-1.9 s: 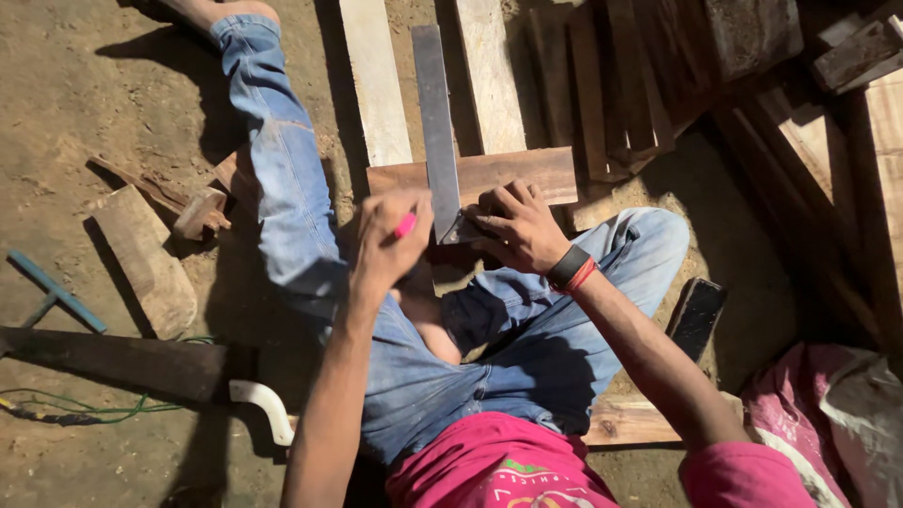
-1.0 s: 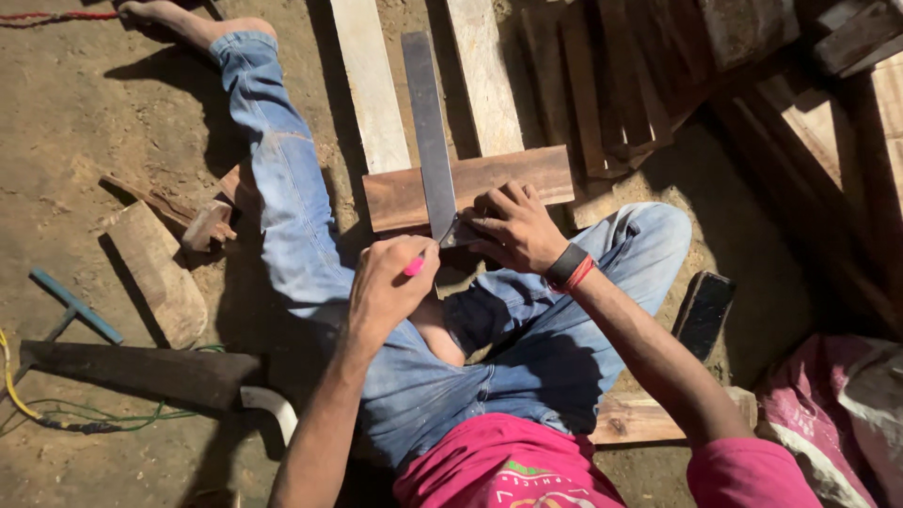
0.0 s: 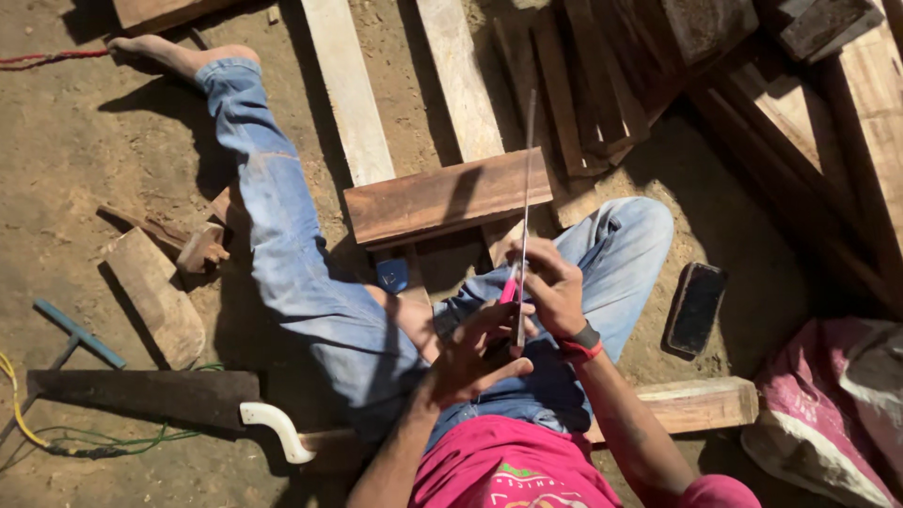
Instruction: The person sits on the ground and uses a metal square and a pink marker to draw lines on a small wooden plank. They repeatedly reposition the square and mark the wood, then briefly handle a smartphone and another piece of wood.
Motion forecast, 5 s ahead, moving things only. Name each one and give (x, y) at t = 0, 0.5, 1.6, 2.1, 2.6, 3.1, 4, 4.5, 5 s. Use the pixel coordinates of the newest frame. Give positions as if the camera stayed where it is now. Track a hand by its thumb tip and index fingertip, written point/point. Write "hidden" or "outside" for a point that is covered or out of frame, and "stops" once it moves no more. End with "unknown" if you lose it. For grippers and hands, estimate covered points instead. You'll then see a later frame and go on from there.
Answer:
metal try square: (525, 233) (461, 145) stops
pink marker pen: (511, 285) (576, 226) (569, 226) (582, 226) (560, 193) (517, 193) (497, 96) (512, 166) (545, 196)
left hand: (529, 370)/(524, 309) (452, 253)/(455, 217) (448, 246)/(450, 209) stops
right hand: (521, 276)/(518, 253) (555, 244)/(546, 234) (552, 243)/(543, 233) (552, 239)/(548, 230) (538, 191)/(543, 178) (499, 187)/(496, 165) (485, 132)/(495, 120) (495, 177)/(494, 149) (520, 191)/(520, 182)

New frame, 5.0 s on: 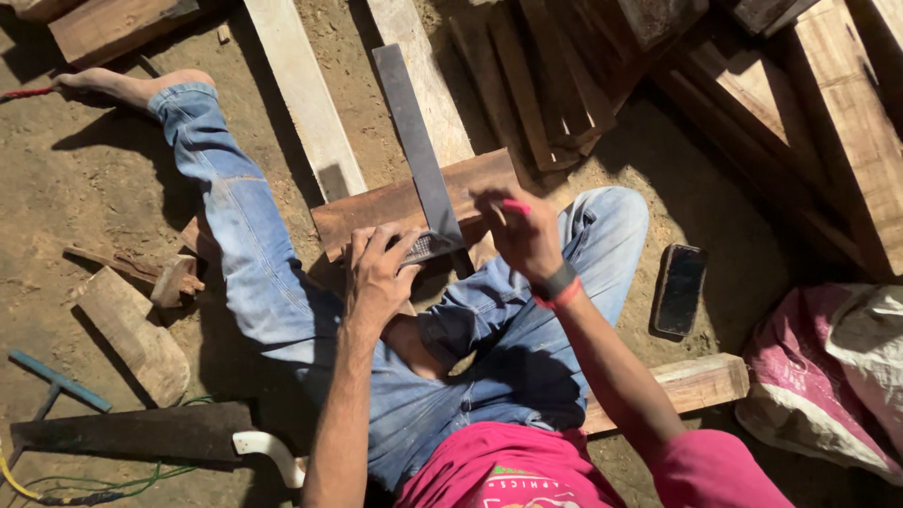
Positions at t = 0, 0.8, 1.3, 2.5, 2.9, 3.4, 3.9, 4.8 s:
metal try square: (418, 155) (415, 150) (213, 292) (329, 177) (417, 148) stops
pink marker pen: (509, 206) (508, 216) (313, 239) (505, 159) (573, 159) (564, 158) (573, 157) (476, 177)
left hand: (415, 267)/(419, 231) (415, 262)/(414, 225) (324, 330)/(289, 322) (383, 284)/(362, 254) (424, 265)/(420, 228) (423, 258)/(419, 221) (424, 257)/(420, 220) (416, 255)/(417, 221)
right hand: (483, 203)/(482, 195) (495, 233)/(494, 224) (337, 252)/(313, 199) (503, 208)/(498, 137) (546, 171)/(539, 151) (537, 167)/(529, 152) (543, 166)/(535, 152) (455, 177)/(451, 157)

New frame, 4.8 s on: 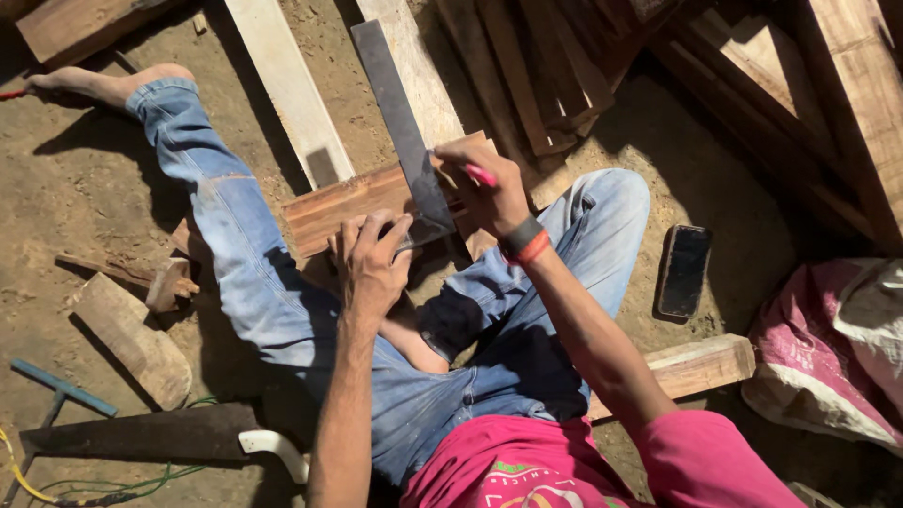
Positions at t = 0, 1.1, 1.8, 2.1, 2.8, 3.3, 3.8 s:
metal try square: (405, 137) (406, 139) (366, 170) (419, 188) (398, 173) (357, 154) (260, 212)
pink marker pen: (470, 171) (470, 161) (507, 201) (430, 250) (281, 315) (286, 321) (211, 373)
left hand: (411, 254)/(410, 219) (410, 252)/(413, 219) (412, 271)/(385, 238) (468, 305)/(432, 268) (268, 312)/(295, 304) (272, 316)/(299, 304) (190, 369)/(222, 353)
right hand: (448, 171)/(442, 150) (446, 164)/(443, 152) (482, 247)/(522, 187) (437, 301)/(435, 263) (438, 268)/(436, 225) (418, 247)/(405, 213) (334, 307)/(311, 271)

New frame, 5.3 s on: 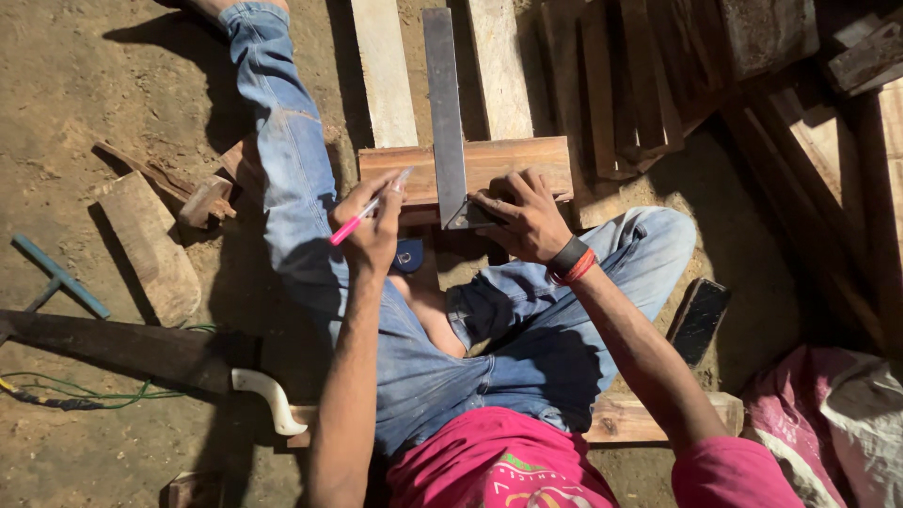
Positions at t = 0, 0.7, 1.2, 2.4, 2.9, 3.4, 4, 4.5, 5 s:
metal try square: (447, 130) (444, 128) (447, 126) (649, 163) (622, 159) (624, 162) (611, 160) (585, 183) (532, 145)
pink marker pen: (367, 210) (414, 225) (420, 232) (408, 213) (518, 169) (288, 203) (283, 258) (561, 66) (340, 220)
short brown wooden plank: (466, 174) (466, 174) (466, 174) (466, 174) (455, 175) (418, 172) (419, 182) (656, 85) hidden
left hand: (394, 184)/(394, 170) (434, 203)/(433, 195) (435, 208)/(435, 199) (442, 201)/(427, 158) (511, 173)/(540, 129) (356, 200)/(328, 142) (337, 226)/(329, 202) (617, 32)/(594, 7) (365, 193)/(345, 174)
right hand: (482, 232)/(471, 192) (480, 230)/(467, 191) (481, 231)/(468, 191) (618, 262)/(628, 228) (621, 262)/(618, 227) (620, 262)/(617, 230) (607, 255)/(606, 222) (584, 263)/(585, 230) (529, 256)/(539, 219)

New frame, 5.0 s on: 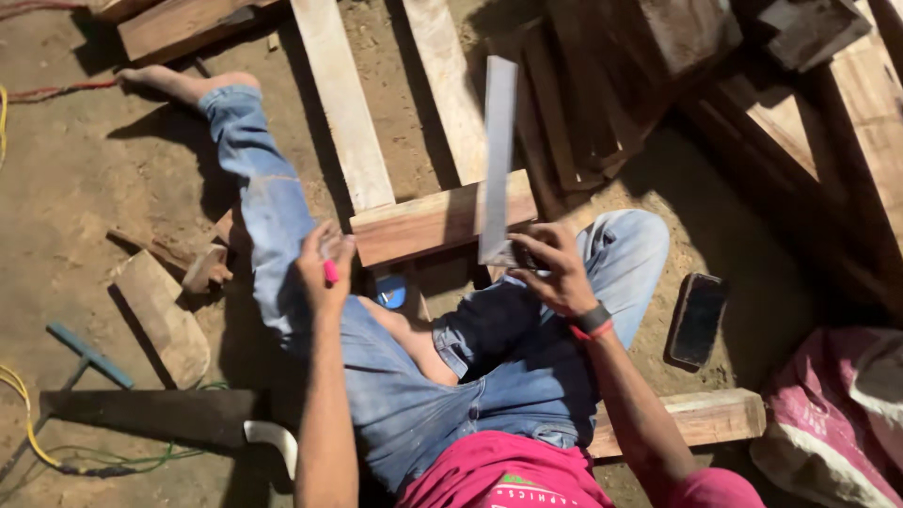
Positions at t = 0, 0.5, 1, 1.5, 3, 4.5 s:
metal try square: (497, 169) (415, 183) (413, 184) (413, 182) (407, 185) (442, 180)
pink marker pen: (330, 265) (351, 260) (351, 259) (351, 258) (380, 207) (562, 241)
short pale reddish wooden plank: (443, 219) (425, 220) (422, 222) (428, 221) (440, 216) (440, 216)
left hand: (350, 237)/(330, 222) (383, 246)/(356, 223) (382, 248)/(355, 225) (385, 247)/(357, 224) (397, 196)/(398, 207) (445, 282)/(441, 248)
right hand: (512, 275)/(515, 239) (459, 267)/(448, 239) (461, 268)/(446, 239) (464, 267)/(448, 239) (458, 269)/(443, 246) (536, 240)/(525, 234)

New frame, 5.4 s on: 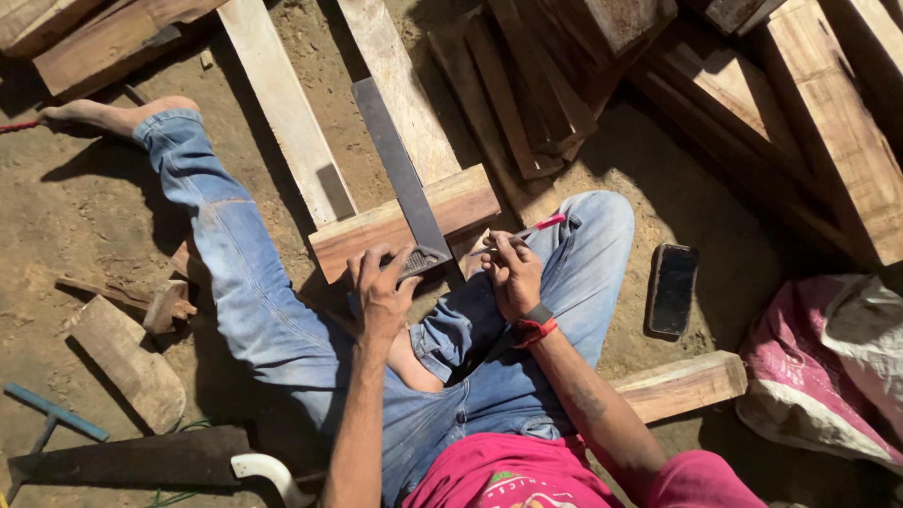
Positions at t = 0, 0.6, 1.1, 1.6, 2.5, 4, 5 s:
metal try square: (404, 176) (402, 177) (403, 177) (402, 176) (398, 185) (361, 184) (398, 183)
pink marker pen: (531, 231) (529, 232) (513, 223) (472, 236) (492, 254) (483, 196) (553, 167)
left hand: (417, 282)/(410, 246) (417, 283)/(409, 248) (417, 282)/(411, 245) (411, 278)/(411, 246) (413, 283)/(403, 250) (405, 283)/(386, 255) (416, 287)/(405, 255)
right hand: (504, 238)/(494, 234) (504, 238)/(493, 233) (474, 218)/(472, 205) (454, 235)/(444, 221) (482, 262)/(466, 248) (486, 231)/(482, 169) (514, 187)/(511, 171)

